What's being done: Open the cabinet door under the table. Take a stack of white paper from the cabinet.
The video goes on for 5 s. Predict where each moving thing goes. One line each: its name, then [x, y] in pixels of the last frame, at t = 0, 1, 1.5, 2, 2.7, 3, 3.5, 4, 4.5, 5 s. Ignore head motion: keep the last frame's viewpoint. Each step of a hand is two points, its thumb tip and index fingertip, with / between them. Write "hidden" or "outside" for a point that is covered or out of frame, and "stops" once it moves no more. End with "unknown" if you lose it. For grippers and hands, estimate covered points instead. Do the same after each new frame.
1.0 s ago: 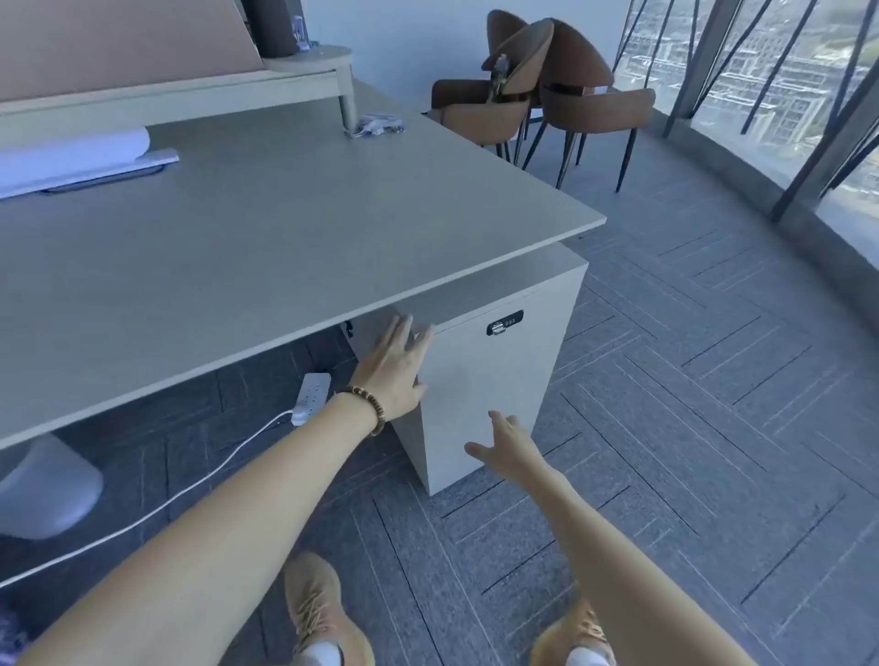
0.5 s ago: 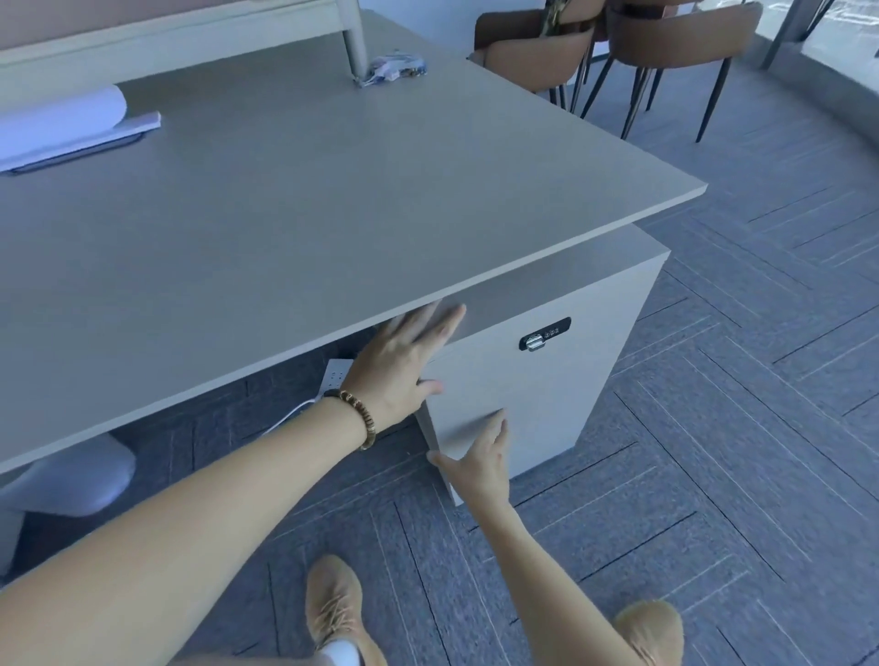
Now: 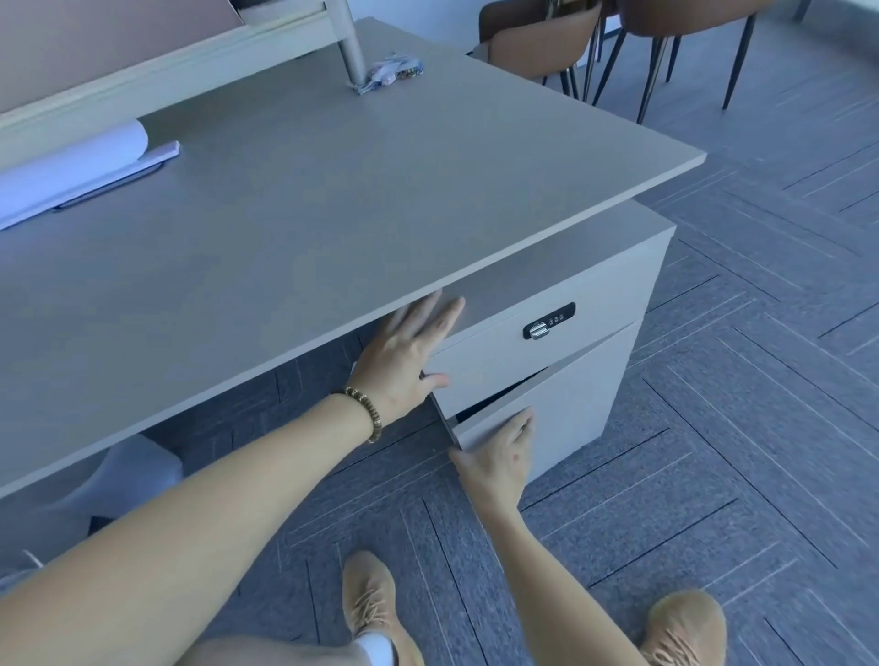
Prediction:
grey cabinet door: [552, 409] [676, 470] [704, 449] [709, 417] stops
stack of white paper: hidden [516, 422] [516, 422] [516, 422] [517, 402] [510, 402] [529, 435] [534, 442] [555, 459] [634, 518]
left hand: [447, 379]/[456, 297] [447, 410]/[454, 308] [486, 417]/[457, 331] [527, 480]/[509, 431] [507, 449]/[482, 440] [503, 449]/[484, 458] [523, 490]/[496, 484] [522, 478]/[522, 477] [538, 487]/[536, 466] [583, 544]/[585, 516]
right hand: [452, 449]/[528, 410] [756, 558]/[768, 517] [800, 543]/[854, 490] [658, 488]/[678, 456] [558, 437]/[570, 428] [552, 427]/[566, 432] [591, 473]/[587, 471] [573, 461]/[576, 465] [598, 470]/[595, 465] [749, 560]/[762, 569]

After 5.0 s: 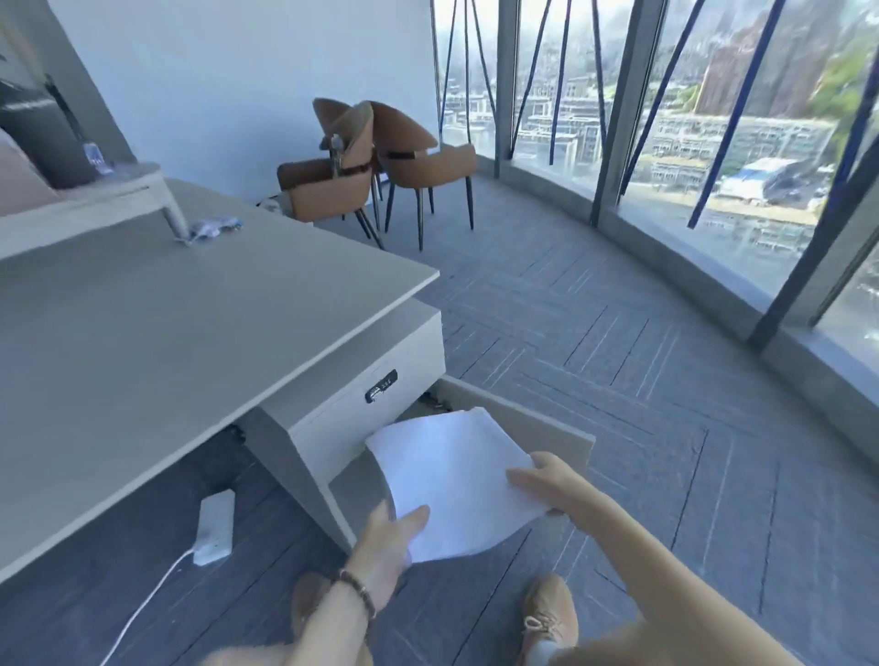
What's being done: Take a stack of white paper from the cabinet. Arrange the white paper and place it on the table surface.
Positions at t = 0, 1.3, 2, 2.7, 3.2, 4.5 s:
stack of white paper: [453, 481] [102, 252] [77, 260] [95, 259] [107, 254] [246, 268]
left hand: [432, 515]/[431, 499] [80, 353]/[56, 317] [14, 275]/outside [45, 274]/[31, 272] [93, 304]/[83, 301] [212, 276]/[178, 266]
right hand: [516, 480]/[523, 482] [203, 276]/[187, 250] [104, 202]/[125, 179] [127, 197]/[153, 207] [174, 238]/[181, 252] [281, 240]/[301, 250]

